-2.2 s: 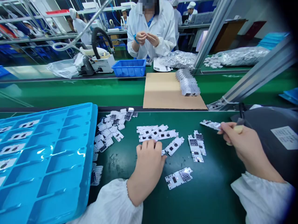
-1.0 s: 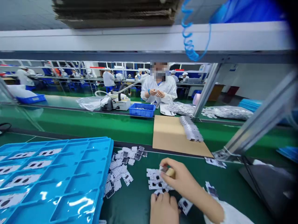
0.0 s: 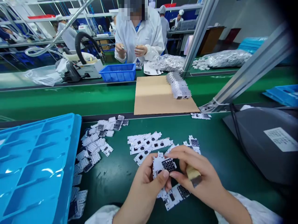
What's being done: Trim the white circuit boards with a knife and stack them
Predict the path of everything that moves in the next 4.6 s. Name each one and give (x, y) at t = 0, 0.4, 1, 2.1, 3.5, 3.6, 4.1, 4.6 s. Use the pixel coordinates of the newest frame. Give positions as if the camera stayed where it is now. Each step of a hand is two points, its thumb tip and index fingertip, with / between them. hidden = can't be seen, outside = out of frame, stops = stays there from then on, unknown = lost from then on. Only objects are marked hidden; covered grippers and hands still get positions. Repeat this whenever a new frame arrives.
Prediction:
knife with tape-wrapped handle: (193, 175) (200, 167) (202, 164) (197, 176) (195, 173) (197, 175) (192, 171) (186, 166)
white circuit board: (159, 170) (166, 175) (168, 169) (170, 169) (164, 177) (163, 177) (160, 175) (163, 179)
small black display module: (169, 165) (178, 158) (176, 167) (175, 159) (161, 167) (159, 166) (158, 167) (160, 168)
left hand: (171, 166)/(169, 160) (168, 169)/(174, 156) (181, 176)/(172, 172) (172, 170)/(179, 159) (167, 163)/(171, 167) (165, 163)/(169, 166) (164, 164)/(166, 172) (162, 162)/(164, 168)
right hand: (172, 170)/(167, 157) (179, 161)/(175, 152) (176, 163)/(175, 160) (175, 164)/(171, 156) (174, 170)/(171, 152) (176, 167)/(173, 156) (173, 166)/(172, 153) (180, 163)/(185, 166)

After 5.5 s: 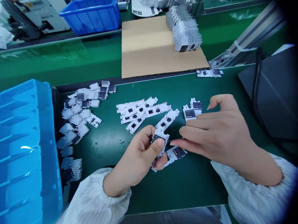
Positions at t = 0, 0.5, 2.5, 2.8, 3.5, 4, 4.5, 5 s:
knife with tape-wrapped handle: (181, 141) (210, 110) (81, 106) (81, 104) (208, 129) (206, 120) (209, 123) (186, 137)
white circuit board: (159, 146) (152, 142) (219, 103) stops
small black display module: (158, 139) (151, 132) (217, 97) stops
white circuit board: (168, 119) (168, 119) hidden hidden (160, 129) (169, 146) (158, 141) (144, 138)
small black display module: hidden hidden hidden hidden (202, 127) (189, 123) (183, 123) (159, 129)
left hand: (165, 136)/(159, 145) (156, 127)/(154, 134) unknown
right hand: (173, 135)/(194, 137) (186, 114)/(194, 118) (77, 117)/(86, 109) (76, 114)/(86, 111) (210, 111)/(194, 120) (198, 111)/(189, 115) (189, 119)/(182, 119) (164, 132)/(161, 128)

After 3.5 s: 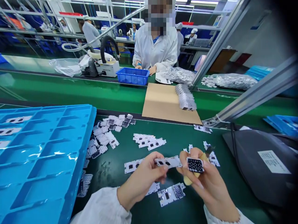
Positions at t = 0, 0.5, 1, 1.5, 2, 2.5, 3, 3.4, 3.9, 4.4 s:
knife with tape-wrapped handle: (198, 167) (198, 162) (200, 164) (186, 172) (188, 175) (187, 180) (188, 180) (183, 178) (193, 165) (182, 169)
white circuit board: (168, 162) (174, 176) (167, 170) (156, 165) (162, 165) (169, 167) (170, 167) (166, 168) (164, 168) (166, 170)
small black display module: (195, 165) (188, 160) (184, 160) (168, 161) (175, 159) (173, 163) (173, 163) (166, 163) (162, 161) (167, 164)
left hand: (171, 163)/(165, 163) (181, 180)/(184, 184) (168, 165)/(173, 170) (167, 159)/(162, 159) (172, 165)/(171, 158) (174, 171)/(182, 165) (177, 172)/(184, 164) (171, 162)/(172, 165) (165, 158)/(169, 162) (170, 164)/(172, 164)
right hand: (198, 156)/(191, 160) (194, 155)/(188, 156) (188, 159)/(184, 158) (171, 165)/(169, 161) (178, 163)/(175, 156) (176, 167)/(171, 158) (178, 168)/(172, 160) (172, 170)/(168, 158) (180, 163)/(182, 152) (184, 164)/(189, 168)

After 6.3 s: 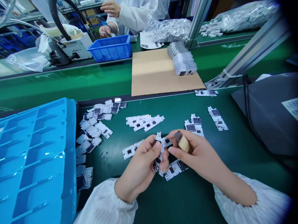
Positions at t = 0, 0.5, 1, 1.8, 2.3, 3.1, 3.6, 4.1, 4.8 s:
knife with tape-wrapped handle: (183, 142) (181, 141) (238, 109) (104, 114) (126, 106) (198, 128) (183, 146) (185, 152) (184, 151)
white circuit board: (159, 152) (162, 152) (218, 121) (209, 120) stops
small black display module: (158, 145) (161, 146) (217, 113) (208, 116) stops
white circuit board: (174, 137) (174, 137) (174, 137) hidden hidden (157, 139) (155, 140) (163, 140) (163, 141)
small black display module: hidden hidden hidden hidden (114, 111) (173, 133) (161, 138) (166, 137) (167, 137)
left hand: (163, 141)/(164, 146) (167, 142)/(166, 146) (158, 142)/(160, 134) (164, 152)/(173, 138) unknown
right hand: (168, 146)/(167, 142) (166, 145)/(166, 143) (220, 111)/(219, 112) (102, 122)/(107, 119) (110, 115)/(121, 116) (174, 128)/(174, 128) (169, 140)/(162, 135) (170, 139)/(167, 133) (170, 138)/(164, 132)

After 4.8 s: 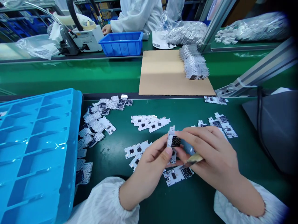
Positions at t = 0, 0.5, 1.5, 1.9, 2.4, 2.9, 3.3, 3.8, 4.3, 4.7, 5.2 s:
knife with tape-wrapped handle: (194, 159) (177, 159) (179, 160) (190, 158) (198, 168) (197, 172) (184, 165) (212, 154) (195, 147) (184, 148) (183, 150)
white circuit board: (171, 145) (167, 144) (161, 140) (167, 142) (172, 145) (174, 146) (167, 152) (162, 153) (163, 152) (165, 154) (167, 155)
small black display module: (176, 141) (171, 145) (174, 146) (176, 141) (179, 147) (179, 149) (167, 146) (159, 143) (161, 145) (165, 148) (167, 150)
left hand: (173, 146)/(179, 133) (171, 139)/(167, 140) (154, 139)/(149, 131) (162, 139)/(161, 129) (167, 148)/(171, 131) (170, 150)/(178, 136) (173, 146)/(173, 151) (164, 139)/(166, 147) (168, 141)/(167, 148) (174, 144)/(168, 153) (175, 147)/(171, 155)
right hand: (178, 143)/(174, 136) (170, 150)/(164, 143) (173, 148)/(169, 143) (180, 142)/(175, 136) (178, 149)/(178, 143) (180, 148)/(178, 141) (176, 146)/(170, 142) (187, 145)/(186, 137) (188, 141)/(189, 145) (184, 144)/(191, 145) (187, 146)/(200, 154)

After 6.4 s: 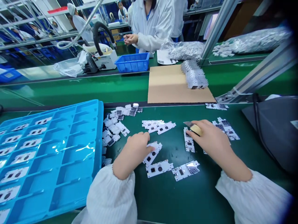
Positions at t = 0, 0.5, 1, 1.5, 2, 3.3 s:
knife with tape-wrapped handle: (195, 129) (132, 124) (121, 121) (199, 141) (192, 152) (202, 159)
white circuit board: (205, 148) (206, 144) (207, 139) (208, 132) stops
small black display module: hidden hidden (117, 127) (177, 139) (176, 140) (182, 145)
left hand: (153, 146)/(150, 144) (168, 146)/(172, 134) unknown
right hand: (188, 130)/(190, 125) (131, 130)/(131, 128) (117, 128)/(123, 128) (178, 140)/(176, 134) (181, 142)/(177, 139) (188, 148)/(184, 149)

